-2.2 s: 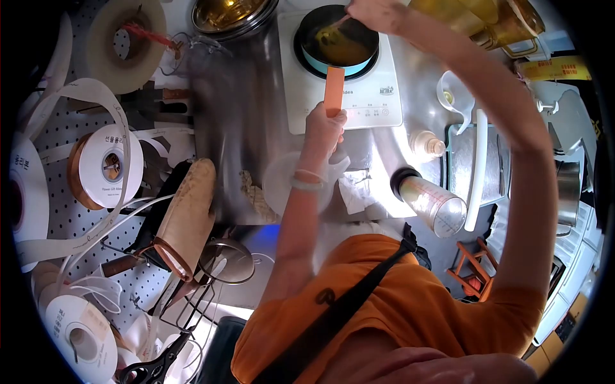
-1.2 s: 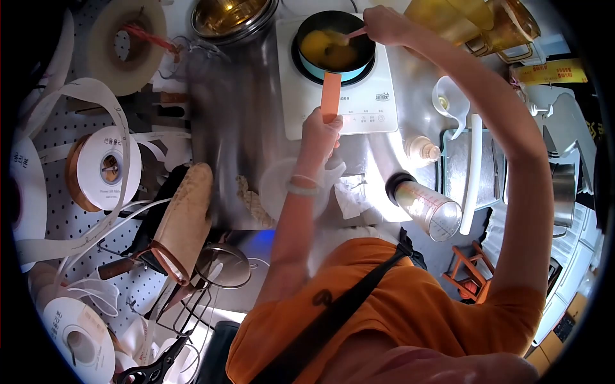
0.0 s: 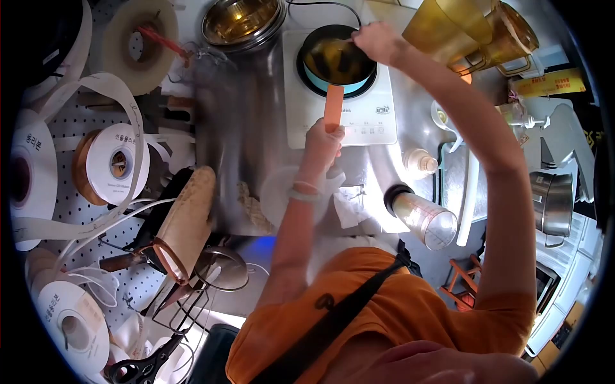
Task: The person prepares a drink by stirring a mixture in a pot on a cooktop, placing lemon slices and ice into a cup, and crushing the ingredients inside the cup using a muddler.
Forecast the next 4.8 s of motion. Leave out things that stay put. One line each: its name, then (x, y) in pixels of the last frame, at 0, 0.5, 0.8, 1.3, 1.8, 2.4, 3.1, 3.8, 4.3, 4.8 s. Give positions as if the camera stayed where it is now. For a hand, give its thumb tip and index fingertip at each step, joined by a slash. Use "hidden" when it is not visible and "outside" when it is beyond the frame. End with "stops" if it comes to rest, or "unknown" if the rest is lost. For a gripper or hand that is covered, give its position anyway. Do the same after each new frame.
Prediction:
pink silicone spatula: (348, 41) (357, 47) (368, 70) (363, 39) (349, 71) (352, 63) (345, 51) (341, 53) (339, 62) (354, 69)
right hand: (365, 42)/(364, 44) (369, 43)/(371, 43) (377, 64)/(376, 68) (364, 35)/(378, 26) (359, 61)/(366, 59) (367, 51)/(373, 50) (353, 51)/(353, 57) (347, 52)/(348, 52) (358, 62)/(361, 63) (379, 62)/(375, 61)

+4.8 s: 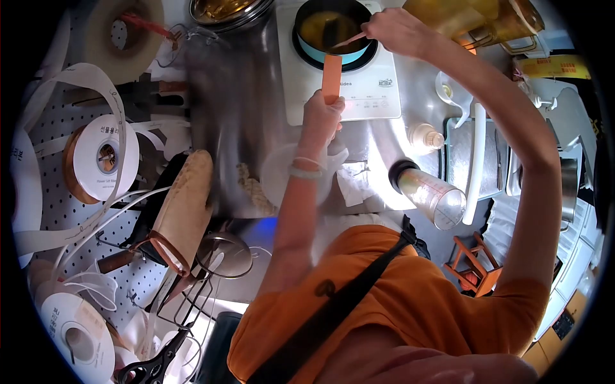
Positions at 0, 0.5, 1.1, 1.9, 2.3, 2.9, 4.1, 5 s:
pink silicone spatula: (355, 38) (382, 49) (400, 44) (334, 63) (332, 64) (341, 76) stops
left hand: (343, 101)/(339, 103) (343, 100)/(339, 103) (343, 99)/(339, 101) (307, 141)/(288, 123) (289, 151)/(275, 133) (375, 202)/(363, 177) (452, 275)/(470, 265) (475, 274)/(483, 267)
right hand: (381, 33)/(376, 31) (418, 51)/(413, 46) (424, 42)/(429, 58) (344, 104)/(340, 87) (343, 120)/(348, 114) (513, 169)/(511, 171) (443, 198)/(452, 189) (452, 252)/(459, 246)

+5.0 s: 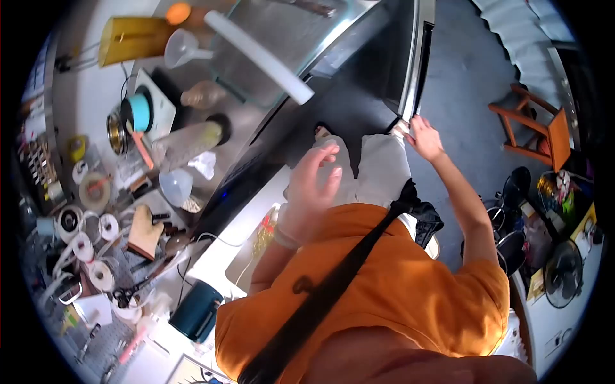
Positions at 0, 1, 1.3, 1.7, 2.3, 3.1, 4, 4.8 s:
stainless steel freezer door: (408, 58) (451, 63) (445, 56) (445, 56) (445, 56) hidden hidden hidden
plastic measuring jug with ice: hidden hidden hidden hidden (385, 65) (152, 125) (123, 126) (219, 60)
clear shaker cup with black base: (192, 142) (192, 142) (192, 142) (192, 142) (192, 142) (181, 126) (168, 127) (179, 140)
left hand: (332, 168)/(335, 146) (352, 54)/(342, 49) (347, 55)/(338, 49) (352, 87)/(346, 79) (362, 142)/(359, 129) (190, 139)/(156, 128) (175, 141)/(140, 126) (192, 141)/(162, 142)
right hand: (408, 136)/(412, 121) (497, 124)/(507, 124) (379, 57)/(377, 51) (303, 50)/(300, 41) (403, 83)/(409, 83) (170, 149)/(180, 133) (141, 143)/(130, 130) (229, 71)/(240, 72)

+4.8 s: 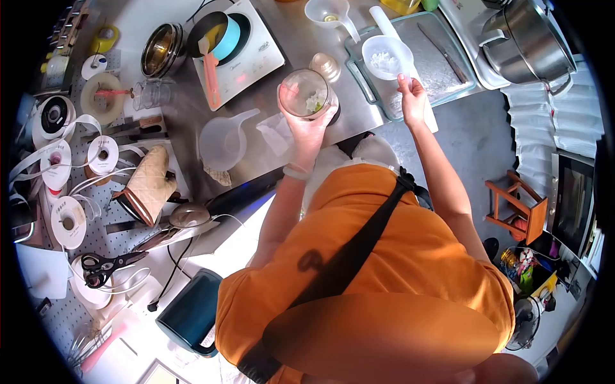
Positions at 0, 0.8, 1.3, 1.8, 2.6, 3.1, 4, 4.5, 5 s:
clear shaker cup with black base: (309, 98) (309, 103) (302, 116) (298, 114) (318, 101) (320, 99) (307, 101) stops
translucent domed shaker lid: (325, 68) (322, 63) (298, 75) (292, 102) (305, 97) stops
small translucent shaker cap: (328, 66) (320, 60) (313, 53) hidden hidden (429, 72) stops
long white muddler: (408, 65) (408, 65) (408, 65) (408, 65) (408, 65) (408, 67) (432, 100) (376, 33) (272, 70)
left hand: (336, 108)/(286, 86) (327, 125)/(276, 103) (306, 138)/(251, 116) (337, 129)/(276, 82) (327, 109)/(289, 77) (328, 109)/(289, 76) (335, 114)/(292, 80) (329, 109)/(287, 80) (332, 108)/(292, 82)
right hand: (399, 75)/(397, 80) (323, 78)/(314, 55) (312, 85)/(302, 46) (307, 115)/(289, 85) (409, 37)/(412, 15) (426, 104)/(446, 93) (547, 166)/(548, 119) unknown

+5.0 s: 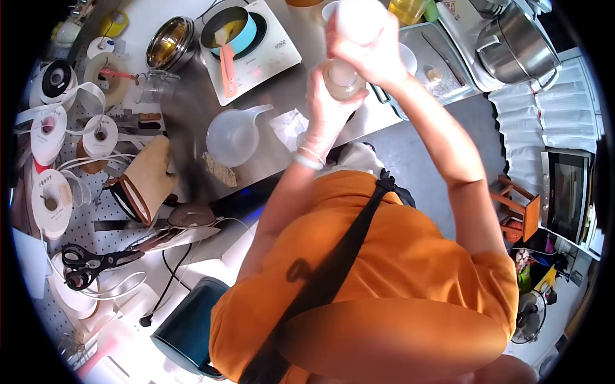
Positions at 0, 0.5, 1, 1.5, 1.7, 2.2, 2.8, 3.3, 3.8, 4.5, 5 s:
clear shaker cup with black base: (343, 84) (343, 88) (345, 91) (351, 102) (351, 99) (342, 87) (344, 87) (345, 83) (350, 74) (336, 93) (344, 83)
translucent domed shaker lid: (343, 78) (342, 80) (342, 82) (345, 94) (343, 89) (344, 81) (342, 83) (341, 83) (342, 81) (335, 91) (343, 80)
long white muddler: (357, 27) (340, 37) (385, 44) (372, 7) outside (349, 32) (337, 51) (297, 101) (286, 129) (314, 22) outside
white paper tissue: (289, 129) (289, 129) (289, 129) (289, 129) (289, 129) (289, 129) (302, 137) (398, 11) (380, 21) stops
right hand: (326, 38)/(331, 12) (318, 37)/(311, 6) (335, 2)/outside (341, 32)/outside (322, 30)/outside (346, 86)/(365, 32) (312, 140)/(308, 132) (401, 15)/(400, 12) (378, 25)/(380, 25) (311, 43)/outside outside

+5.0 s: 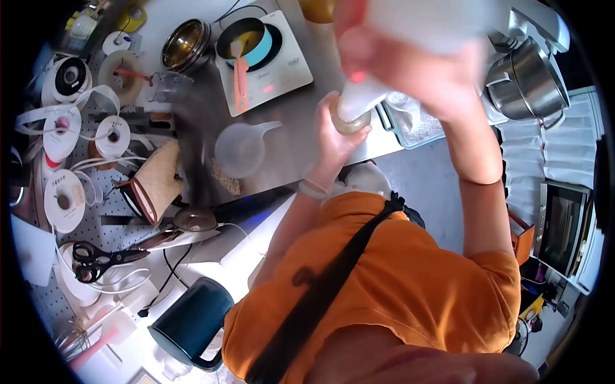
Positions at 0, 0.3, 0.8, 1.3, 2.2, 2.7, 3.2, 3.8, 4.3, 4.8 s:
clear shaker cup with black base: (350, 118) hidden hidden hidden (356, 120) (345, 120) (344, 121) (345, 130) (349, 128) (346, 124)
long white muddler: (394, 53) (339, 81) (334, 123) (343, 109) (380, 104) (363, 130) (348, 111) (346, 134) (349, 141) (353, 131)
right hand: (351, 66)/(350, 45) (318, 117)/(312, 76) (326, 138)/(326, 103) (330, 127)/(328, 97) (328, 67)/(327, 36) (370, 115)/(345, 82) (331, 72)/(336, 43) (310, 102)/(301, 66) (306, 115)/(296, 75) (324, 111)/(319, 63)

